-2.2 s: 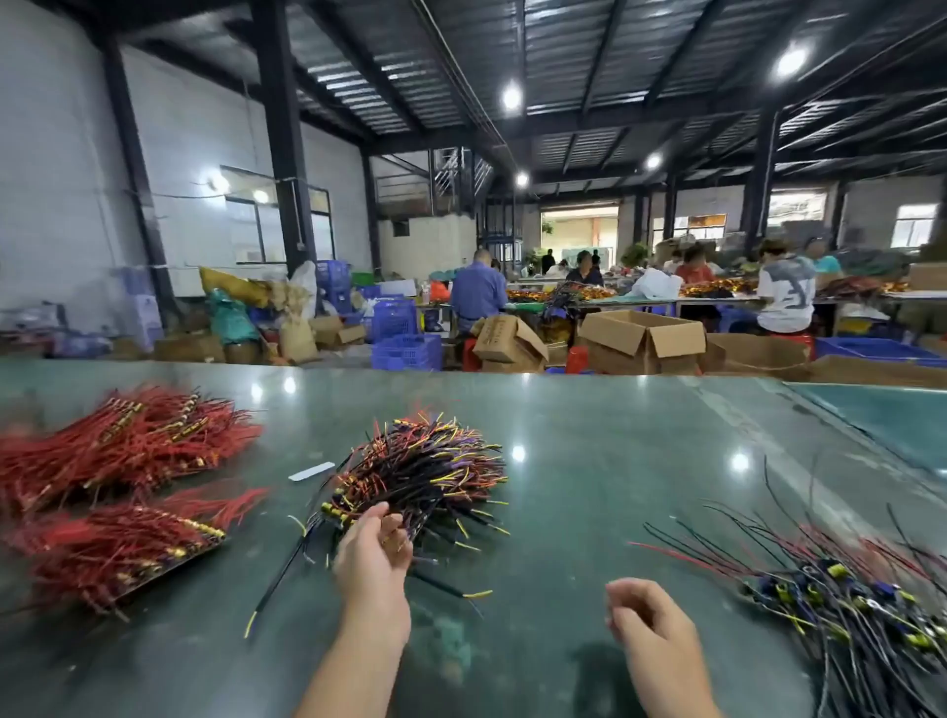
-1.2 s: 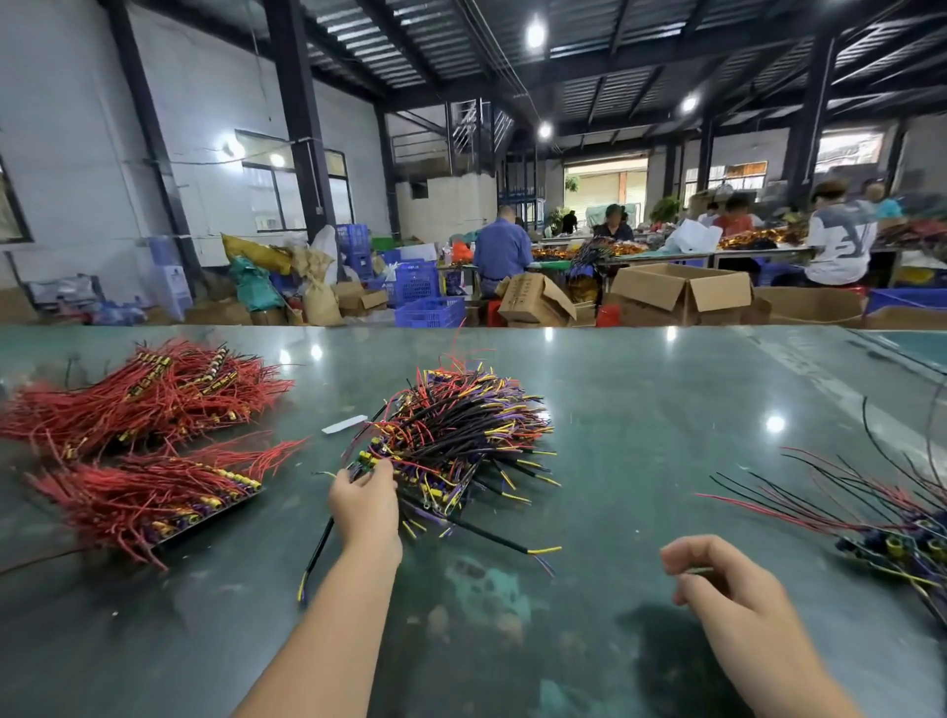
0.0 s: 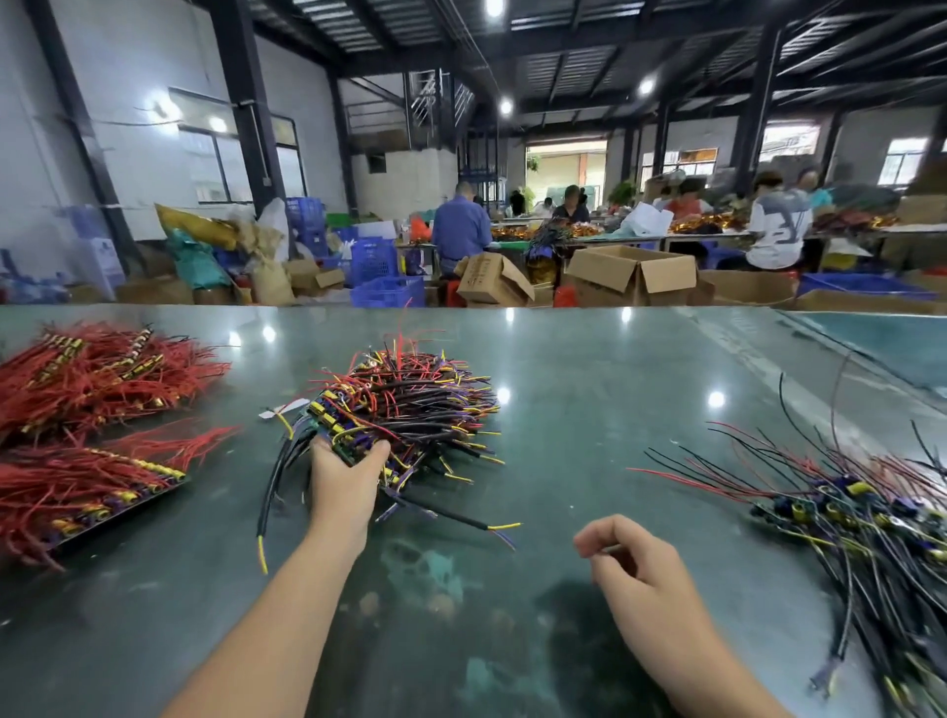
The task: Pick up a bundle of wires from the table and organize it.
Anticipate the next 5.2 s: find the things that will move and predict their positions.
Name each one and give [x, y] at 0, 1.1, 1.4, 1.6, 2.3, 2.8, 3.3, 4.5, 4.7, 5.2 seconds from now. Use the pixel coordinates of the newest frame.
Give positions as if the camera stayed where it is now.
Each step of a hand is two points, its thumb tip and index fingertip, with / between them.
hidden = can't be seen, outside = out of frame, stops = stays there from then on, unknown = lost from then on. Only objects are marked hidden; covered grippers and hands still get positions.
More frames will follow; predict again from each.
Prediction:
large bundle of black, red and yellow wires on circuit boards: [397, 415] [559, 436] [581, 454] [581, 452] [595, 471] [535, 514] [486, 478] [521, 485] [540, 484] [552, 512]
left hand: [384, 444]/[362, 427] [517, 479]/[518, 456] [542, 501]/[533, 481] [543, 508]/[521, 513] [472, 422]/[465, 480] [501, 488]/[502, 484] [431, 435]/[451, 449] [468, 455]/[475, 464] [484, 465]/[510, 476] [501, 492]/[523, 504]
right hand: [597, 564]/[573, 559] [641, 496]/[614, 463] [627, 507]/[641, 484] [619, 505]/[641, 492] [634, 516]/[650, 502] [589, 554]/[564, 520] [636, 512]/[629, 531] [607, 480]/[625, 493] [612, 481]/[618, 484] [640, 497]/[618, 502]

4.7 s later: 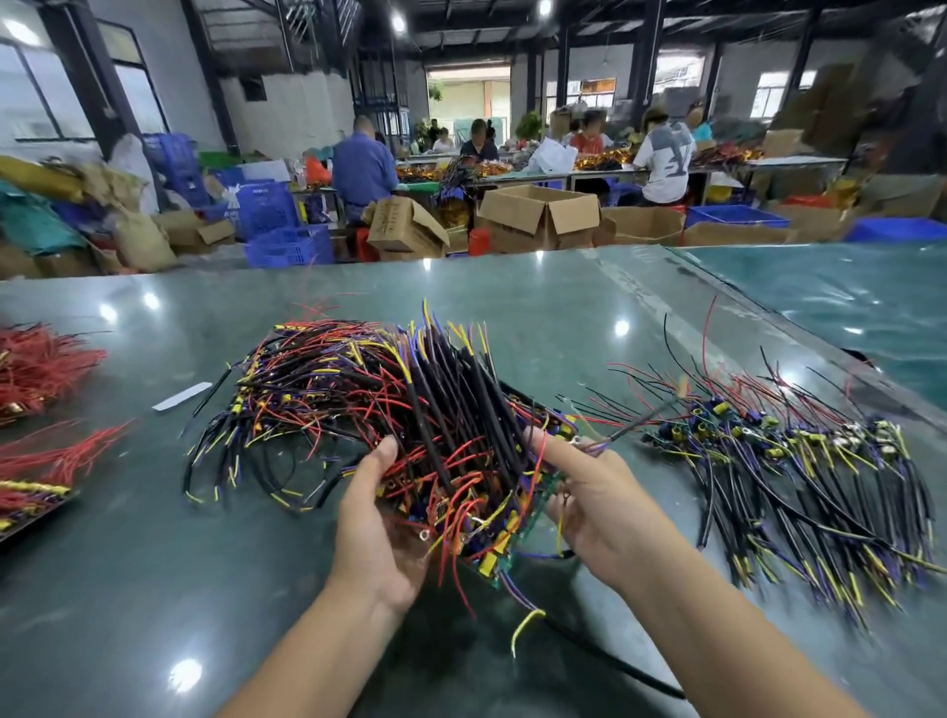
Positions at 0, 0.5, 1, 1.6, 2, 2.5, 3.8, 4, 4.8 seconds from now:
large bundle of black, red and yellow wires on circuit boards: [462, 444] [475, 469] [471, 470] [480, 470] [482, 465] [470, 462] [373, 435] [282, 397] [269, 408]
medium bundle of wires on circuit boards: hidden hidden hidden hidden hidden hidden [528, 464] [550, 450] [535, 422]
left hand: [404, 439]/[429, 448] [423, 463]/[446, 469] [425, 468]/[455, 472] [434, 501]/[460, 476] [433, 480]/[465, 469] [431, 482]/[445, 482] [370, 444]/[393, 444] [303, 398]/[317, 389] [433, 446]/[473, 450]
right hand: [524, 438]/[528, 440] [548, 449]/[529, 457] [547, 443]/[533, 453] [562, 440]/[563, 467] [564, 438]/[549, 455] [551, 443]/[542, 458] [555, 451]/[549, 458] [579, 442]/[560, 449] [563, 412]/[553, 408]

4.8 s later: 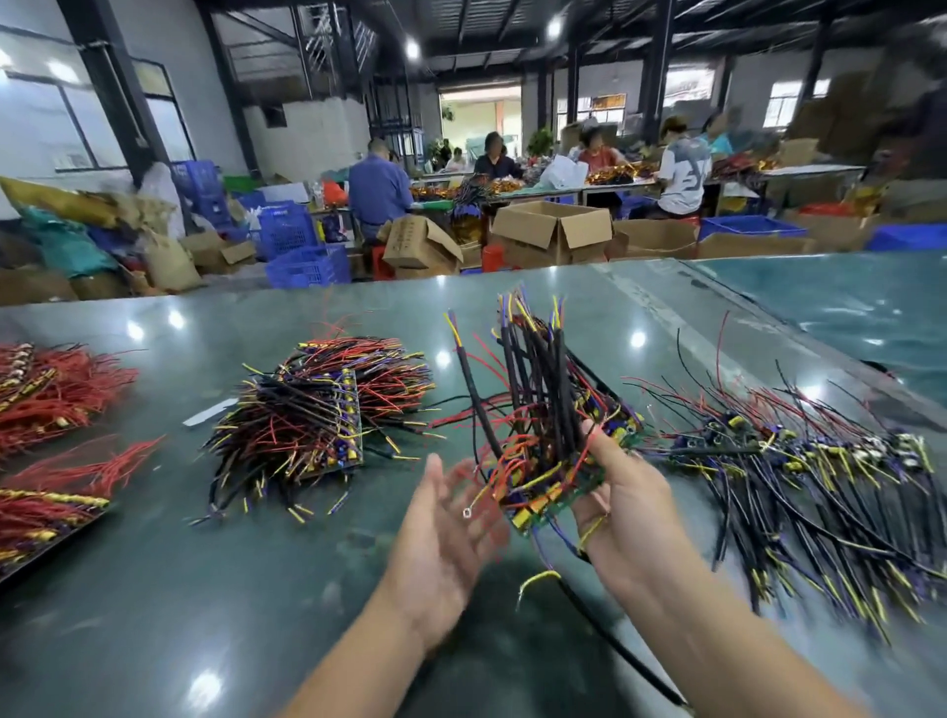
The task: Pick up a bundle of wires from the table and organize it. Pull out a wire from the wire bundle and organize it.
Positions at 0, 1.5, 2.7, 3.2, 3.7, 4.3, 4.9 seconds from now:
medium bundle of wires on circuit boards: [550, 437] [491, 460] [575, 393] [391, 387] [402, 392] stops
small bundle of wires on circuit boards: hidden hidden [327, 475] [261, 488] [429, 453] [470, 483] [437, 482]
left hand: [452, 460]/[490, 464] [442, 481]/[454, 477] [326, 452]/[330, 450] [237, 474]/[261, 460] [413, 446]/[418, 437] [474, 496]/[457, 472] [452, 489]/[433, 482]
right hand: [577, 427]/[568, 424] [533, 489]/[529, 500] [581, 420]/[581, 428] [407, 389]/[412, 395] [594, 462]/[575, 446] [521, 502]/[534, 464] [514, 497]/[545, 503]

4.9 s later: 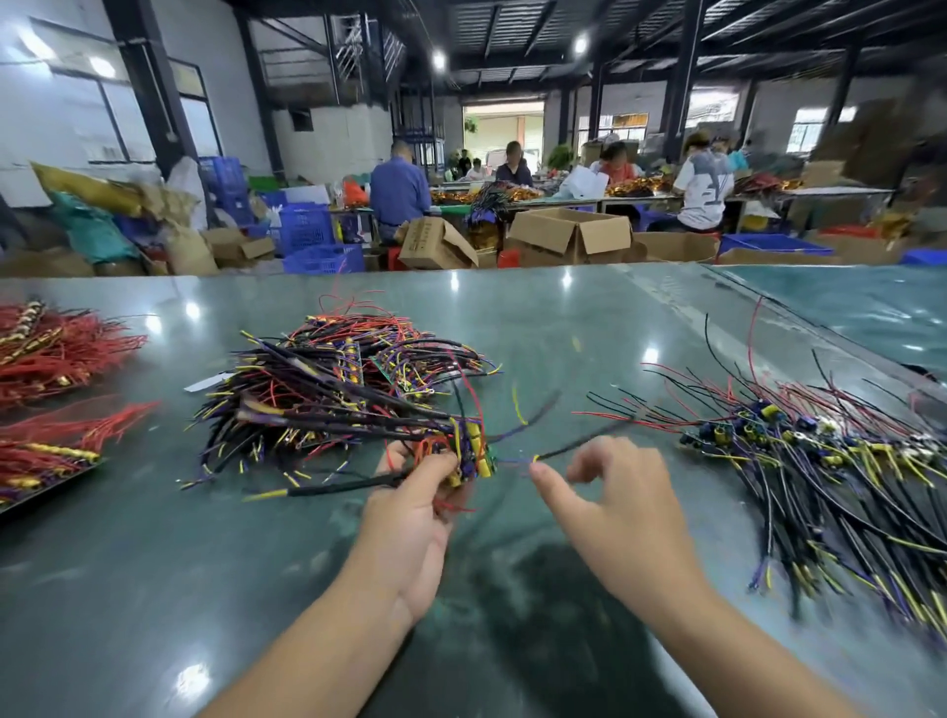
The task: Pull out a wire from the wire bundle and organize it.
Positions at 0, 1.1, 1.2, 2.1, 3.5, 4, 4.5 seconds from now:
small bundle of wires on circuit boards: [444, 444] [502, 485] [501, 487] [498, 498] [499, 499] [370, 448] [352, 478]
few wires on joined small circuit boards: hidden hidden hidden hidden hidden [602, 440] [545, 451]
left hand: [459, 454]/[439, 442] [514, 482]/[522, 470] [513, 485]/[519, 476] [508, 498]/[518, 474] [503, 490]/[519, 478] [403, 431]/[402, 443] [361, 433]/[225, 406]
right hand: [527, 462]/[561, 473] [529, 461]/[510, 460] [530, 463]/[512, 460] [531, 481]/[505, 474] [538, 472]/[519, 468] [590, 428]/[599, 421] [542, 447]/[554, 441]

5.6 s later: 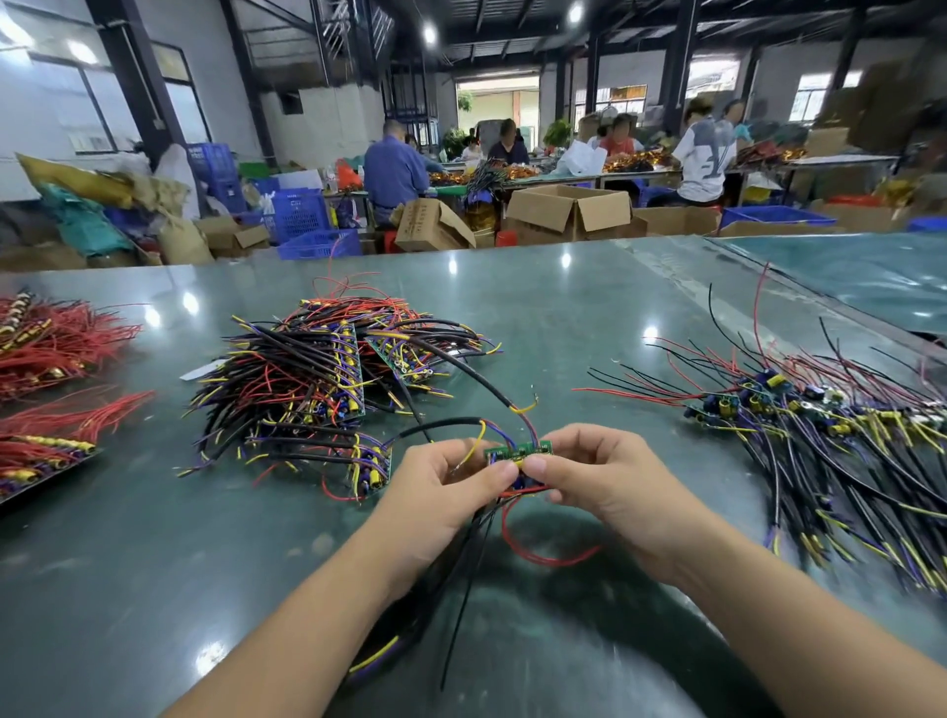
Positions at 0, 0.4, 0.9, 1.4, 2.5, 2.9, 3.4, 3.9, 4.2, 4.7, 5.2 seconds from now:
few wires on joined small circuit boards: [511, 462] [500, 462] [444, 439] [348, 468] [303, 440] stops
single black wire with small board and red lead: hidden hidden [576, 422] [582, 415] [550, 430] [513, 420] [587, 411] [524, 493] [501, 498] [521, 486] [544, 466]
left hand: [523, 468]/[528, 468] [513, 463]/[526, 456] [462, 427]/[472, 433] [363, 389]/[345, 427] [510, 434]/[486, 470] [455, 411]/[462, 417] [509, 452]/[533, 428] [523, 449]/[534, 456] [503, 442]/[501, 461] [479, 438]/[484, 449] [509, 438]/[515, 440]
right hand: [528, 470]/[525, 462] [541, 457]/[521, 456] [585, 413]/[554, 412] [584, 407]/[572, 411] [558, 423]/[534, 415] [549, 441]/[519, 422] [599, 378]/[577, 391] [507, 465]/[499, 486] [495, 529]/[478, 510] [650, 523]/[631, 507] [534, 480]/[533, 476]

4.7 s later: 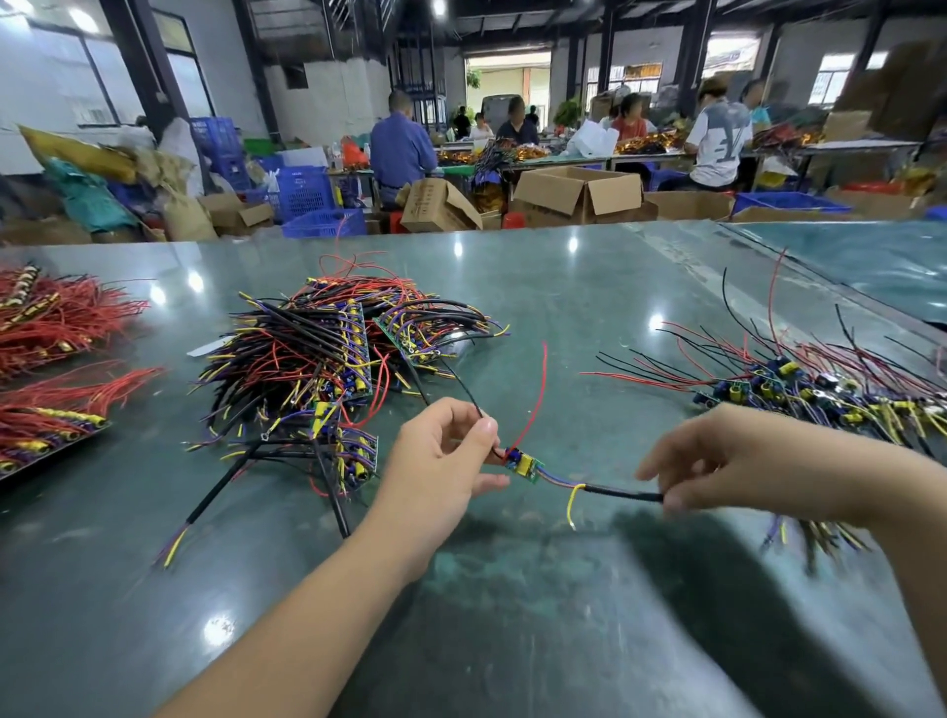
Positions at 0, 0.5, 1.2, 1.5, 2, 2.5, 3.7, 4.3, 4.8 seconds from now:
single black wire with small board and red lead: [530, 468] [553, 449] [553, 435] [549, 432] [538, 454] [537, 440] [535, 439] [599, 394] [539, 432]
left hand: [489, 420]/[494, 431] [518, 421]/[525, 423] [528, 421]/[541, 404] [509, 407]/[524, 388] [543, 416]/[551, 409] [533, 411]/[548, 421] [382, 337]/[407, 337] [370, 462]/[432, 460] [511, 399]/[534, 414]
right hand: [658, 507]/[640, 491] [543, 462]/[542, 459] [548, 443]/[555, 440] [539, 439]/[556, 465] [529, 461]/[539, 490] [535, 448]/[540, 473] [527, 448]/[550, 480] [586, 395]/[614, 442] [525, 443]/[532, 463]

